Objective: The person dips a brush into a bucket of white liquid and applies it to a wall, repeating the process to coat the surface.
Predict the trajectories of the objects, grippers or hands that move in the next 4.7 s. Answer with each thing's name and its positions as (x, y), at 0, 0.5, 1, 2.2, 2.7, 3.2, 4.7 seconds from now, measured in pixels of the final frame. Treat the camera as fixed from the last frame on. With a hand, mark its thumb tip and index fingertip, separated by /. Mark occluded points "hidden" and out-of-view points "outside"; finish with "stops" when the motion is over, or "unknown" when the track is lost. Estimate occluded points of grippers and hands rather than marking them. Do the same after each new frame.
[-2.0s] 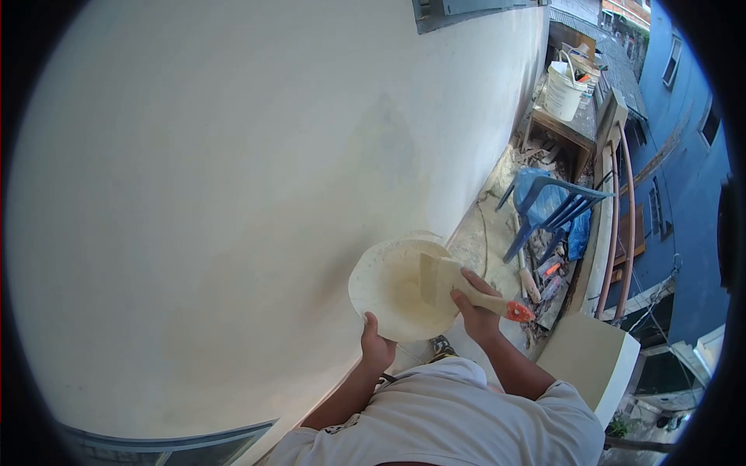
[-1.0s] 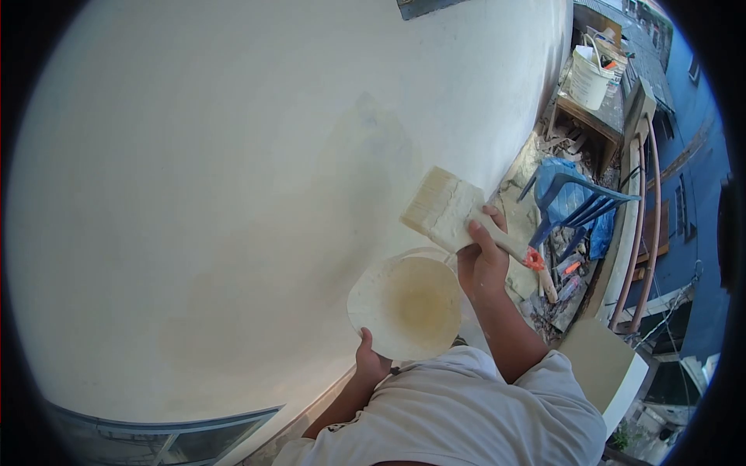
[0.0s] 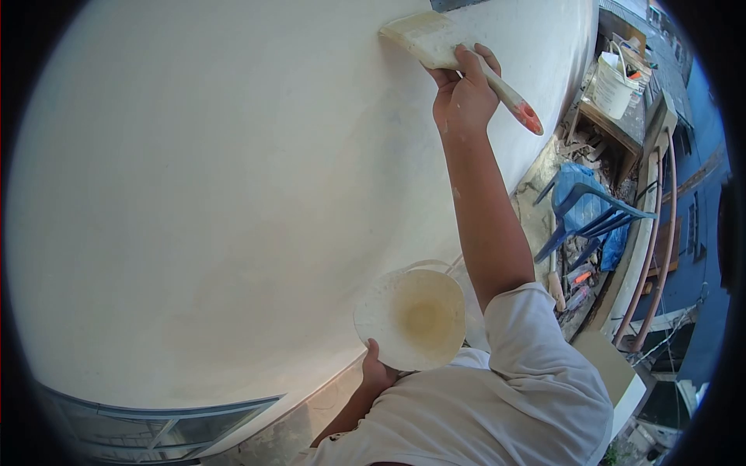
wide paintbrush with red-tipped handle: (452, 52) (454, 56) (457, 58) (465, 68) (472, 147) (458, 125) (446, 83)
right hand: (461, 50)/(475, 47) (464, 54)/(477, 49) (465, 57)/(479, 49) (471, 66)/(486, 56) (471, 140)/(482, 130) (460, 117)/(472, 106) (458, 87)/(470, 75)

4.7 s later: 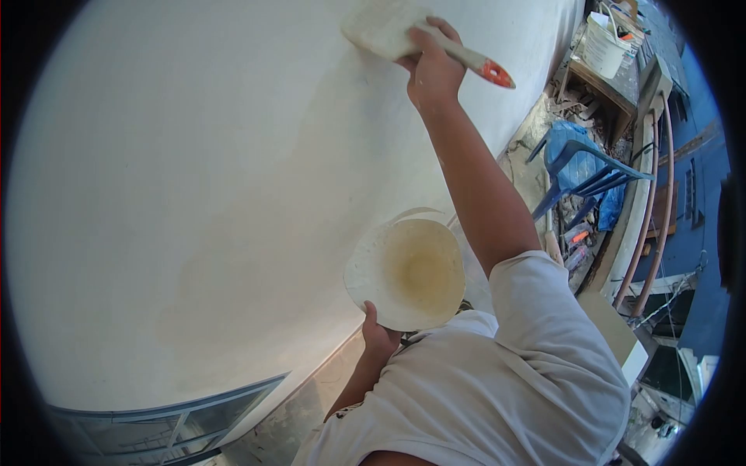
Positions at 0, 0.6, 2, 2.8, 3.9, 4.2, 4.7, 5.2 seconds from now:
small white paint bucket: (406, 274) (401, 272) (399, 270) (410, 265) (399, 283) (380, 295) (370, 304) (374, 303)
wide paintbrush with red-tipped handle: (410, 35) (443, 76) (467, 160) (473, 98) (383, 284) (365, 299) (363, 299) (366, 315)
left hand: (366, 300)/(384, 288) (365, 300)/(381, 287) (364, 300)/(378, 285) (372, 294)/(388, 279) (353, 318)/(370, 289) (339, 331)/(355, 297) (333, 340)/(349, 306) (335, 333)/(354, 304)
right hand: (424, 37)/(438, 25) (444, 77)/(453, 66) (458, 149)/(464, 142) (480, 99)/(485, 85) (384, 296)/(367, 269) (365, 311)/(348, 278) (357, 308)/(347, 280) (362, 325)/(357, 293)

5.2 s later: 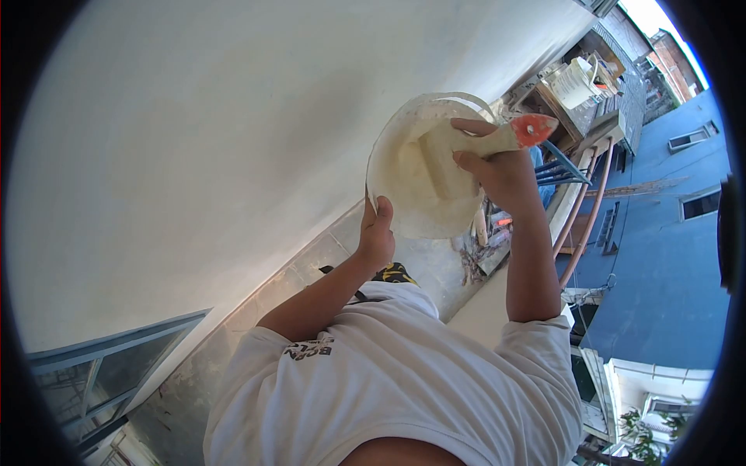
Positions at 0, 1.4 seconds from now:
wide paintbrush with red-tipped handle: (464, 151) (507, 160)
left hand: (378, 195)/(387, 175) (381, 166)/(391, 161)
right hand: (460, 160)/(457, 130) (503, 174)/(511, 161)

